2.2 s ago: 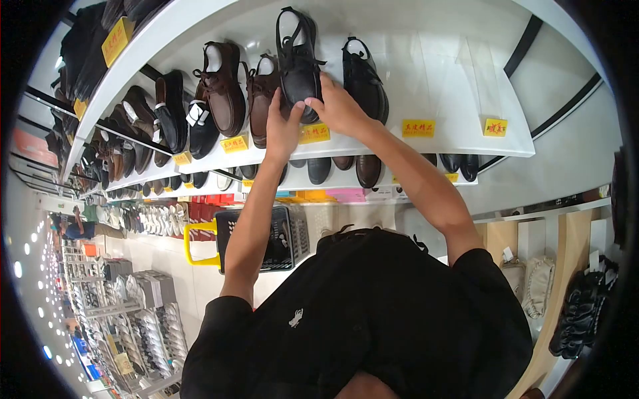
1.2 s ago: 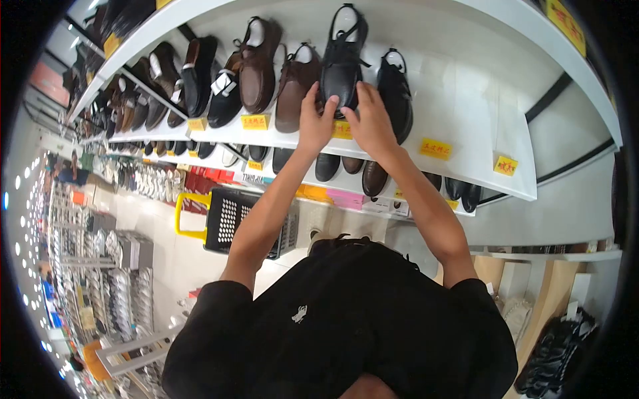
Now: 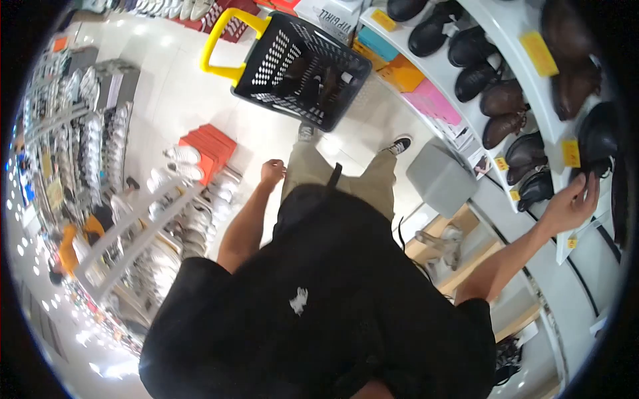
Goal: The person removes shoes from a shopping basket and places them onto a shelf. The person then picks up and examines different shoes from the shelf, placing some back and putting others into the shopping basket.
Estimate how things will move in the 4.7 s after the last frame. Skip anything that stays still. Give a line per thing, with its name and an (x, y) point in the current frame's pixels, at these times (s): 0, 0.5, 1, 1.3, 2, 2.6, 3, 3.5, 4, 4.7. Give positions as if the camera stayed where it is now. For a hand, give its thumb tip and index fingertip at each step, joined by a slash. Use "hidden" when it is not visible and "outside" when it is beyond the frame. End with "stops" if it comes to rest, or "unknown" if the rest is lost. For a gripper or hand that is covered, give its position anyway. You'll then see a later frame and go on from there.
taupe slip-on loafer: (296, 72) (296, 72) (297, 69) (299, 68) (304, 77) (386, 208) (448, 230) (560, 223) (567, 224) (585, 230)
taupe slip-on loafer with tag: (330, 85) (330, 85) (330, 84) (331, 81) (334, 84) (405, 248) (447, 270) (560, 293) (595, 261) (597, 255)
left hand: (282, 162)/(283, 162) (280, 90)/(280, 93) (290, 74)/(289, 78) (296, 74)/(298, 74) (300, 91)/(307, 92) (373, 238)/(377, 220) (421, 265)/(427, 239) (520, 260)/(540, 227) (532, 266)/(547, 230) (559, 262)/(568, 236)
right hand: (583, 171)/(590, 168) (317, 119)/(317, 115) (324, 100)/(323, 103) (333, 96)/(331, 95) (333, 114)/(334, 110) (385, 271)/(391, 253) (412, 292)/(425, 271) (522, 306)/(532, 284) (577, 266)/(577, 254) (575, 247)/(577, 239)

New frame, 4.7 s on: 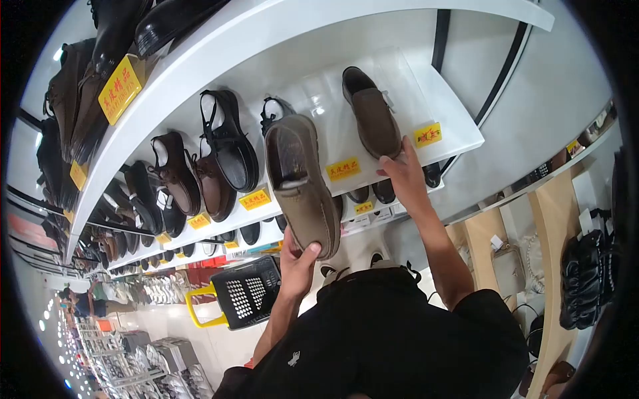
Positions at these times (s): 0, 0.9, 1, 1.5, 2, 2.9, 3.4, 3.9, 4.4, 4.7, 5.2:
taupe slip-on loafer: (302, 186) (313, 99) (315, 101) (316, 102) (318, 103) (319, 103) stops
taupe slip-on loafer with tag: (371, 114) (361, 123) (361, 123) (361, 123) (361, 123) (363, 126) (352, 138) (354, 139) (374, 127) stops
left hand: (317, 244)/(306, 217) (324, 141)/(304, 125) (324, 142)/(303, 125) (327, 144)/(303, 126) (325, 143)/(304, 128) (325, 143)/(304, 129) (330, 210)/(306, 189) (316, 354)/(316, 359) (274, 348)/(276, 348) (273, 358)/(275, 358) (256, 340)/(259, 340)
right hand: (384, 161)/(400, 140) (330, 125)/(334, 96) (330, 125)/(335, 97) (333, 125)/(339, 98) (343, 167)/(345, 137) (378, 159)/(384, 139) (367, 162)/(375, 144) (360, 168)/(370, 149) (363, 193)/(377, 177) (310, 289)/(307, 285) (271, 314)/(273, 313)

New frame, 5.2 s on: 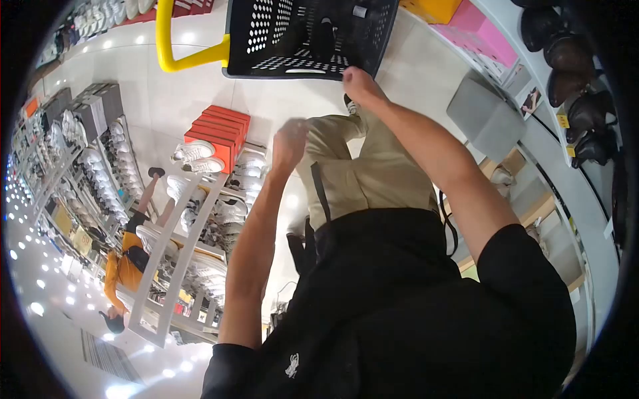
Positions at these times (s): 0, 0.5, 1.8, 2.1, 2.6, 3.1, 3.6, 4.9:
black lace-up shoe with white stuffing: (323, 40) (323, 40) (313, 35) (317, 34) (353, 88) (416, 203) (493, 269) hidden
black lace-up shoe: (290, 40) (284, 35) (293, 28) (298, 33) (295, 81) (374, 181) (483, 244) (578, 231)
left hand: (304, 125)/(303, 122) (288, 50)/(284, 52) (298, 33)/(293, 37) (298, 41)/(295, 44) (288, 114)/(298, 104) (356, 215)/(368, 186) (468, 269)/(469, 246) (559, 263)/(574, 230)
right hand: (344, 79)/(344, 77) (325, 50)/(326, 54) (313, 37)/(313, 42) (318, 44)/(316, 46) (352, 131)/(352, 119) (394, 219)/(392, 192) (465, 270)/(466, 249) (592, 287)/(592, 271)

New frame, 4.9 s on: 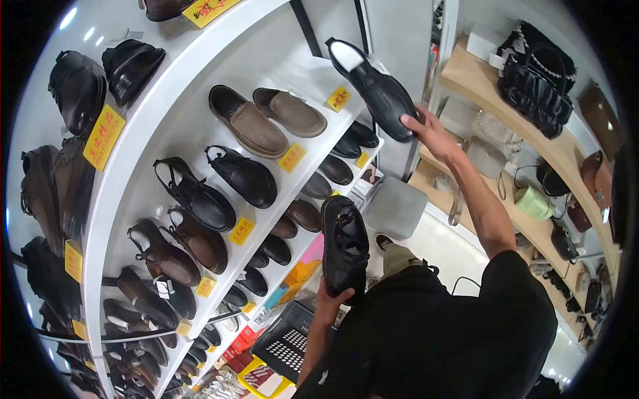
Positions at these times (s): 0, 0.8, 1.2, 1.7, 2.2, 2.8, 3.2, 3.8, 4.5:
black lace-up shoe with white stuffing: (373, 90) (334, 65) (336, 64) stops
black lace-up shoe: (344, 249) (354, 189) (350, 182) (344, 136) (332, 87) (296, 60) (298, 60) (297, 57) (309, 68)
left hand: (355, 290)/(337, 270) (377, 230)/(349, 219) (377, 225)/(349, 214) (377, 177)/(347, 165) (350, 115)/(323, 111) (307, 73)/(292, 74) (307, 78)/(288, 75) (308, 79)/(275, 72) (312, 81)/(287, 75)
right hand: (405, 118)/(406, 109) (357, 60)/(354, 69) (364, 81)/(368, 63) (376, 122)/(371, 103) (369, 123)/(353, 94) (321, 81)/(309, 52) (322, 85)/(313, 56) (329, 102)/(334, 67) (327, 104)/(332, 70)

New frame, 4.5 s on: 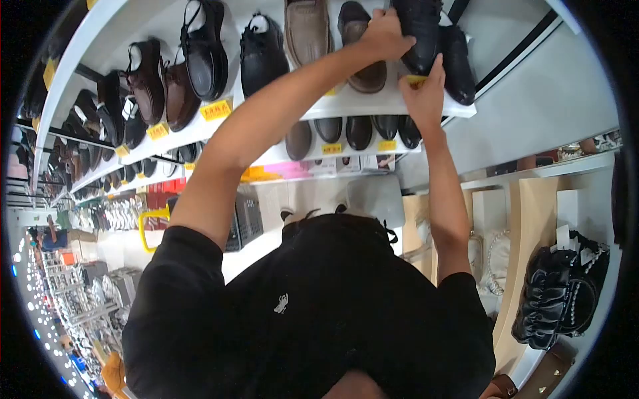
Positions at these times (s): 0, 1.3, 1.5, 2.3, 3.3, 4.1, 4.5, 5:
black lace-up shoe: (419, 30) (415, 11) (414, 12) (410, 11) stops
black shopping basket with yellow handle: (238, 219) (238, 219) (238, 219) (238, 219) (238, 219) (238, 219) (208, 220) (231, 217)
left hand: (412, 43)/(394, 15) (411, 58)/(407, 46) (409, 125)/(411, 116) (301, 324)/(301, 325) (277, 377)/(281, 379) (176, 324)/(180, 322) (180, 318)/(181, 316) (137, 275)/(142, 274)
right hand: (403, 77)/(441, 57) (402, 74)/(440, 56) (403, 73)/(441, 56) (398, 70)/(435, 55) (329, 206)/(335, 193) (165, 244)/(172, 244) (140, 233)/(145, 240) (157, 231)/(167, 236)

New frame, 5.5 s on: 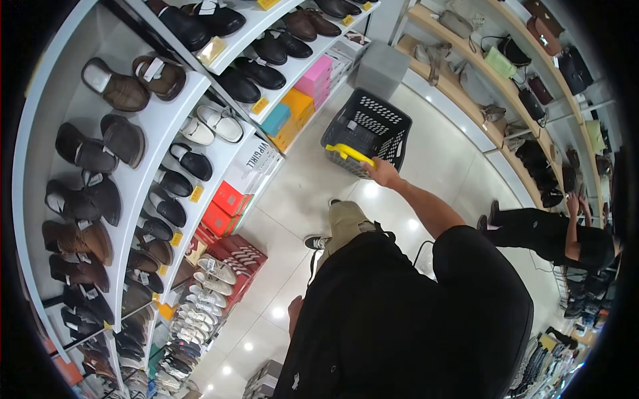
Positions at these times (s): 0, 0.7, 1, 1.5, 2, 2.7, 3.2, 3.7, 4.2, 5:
black shopping basket with yellow handle: (366, 132) (391, 110) (392, 108) (387, 110) stops
dark grey-brown loafer: (123, 140) (123, 140) (123, 140) (123, 140) (126, 139) (162, 155) (147, 167) (146, 182) (149, 178) (149, 188)
left hand: (299, 298)/(296, 295) (307, 254)/(309, 254) (304, 237)/(306, 236) (149, 183)/(151, 182) (106, 137)/(102, 136) (116, 200)/(107, 195) (117, 208)/(113, 193) (100, 215)/(118, 188) (129, 210)/(130, 196) (123, 214)/(131, 203)
right hand: (361, 163)/(373, 166) (391, 116)/(398, 122) (385, 113)/(388, 109) (251, 110)/(244, 106) (135, 151)/(139, 157) (161, 201)/(156, 174) (167, 207)/(159, 177) (138, 209)/(142, 184) (128, 196)/(135, 177) (139, 218)/(139, 188)

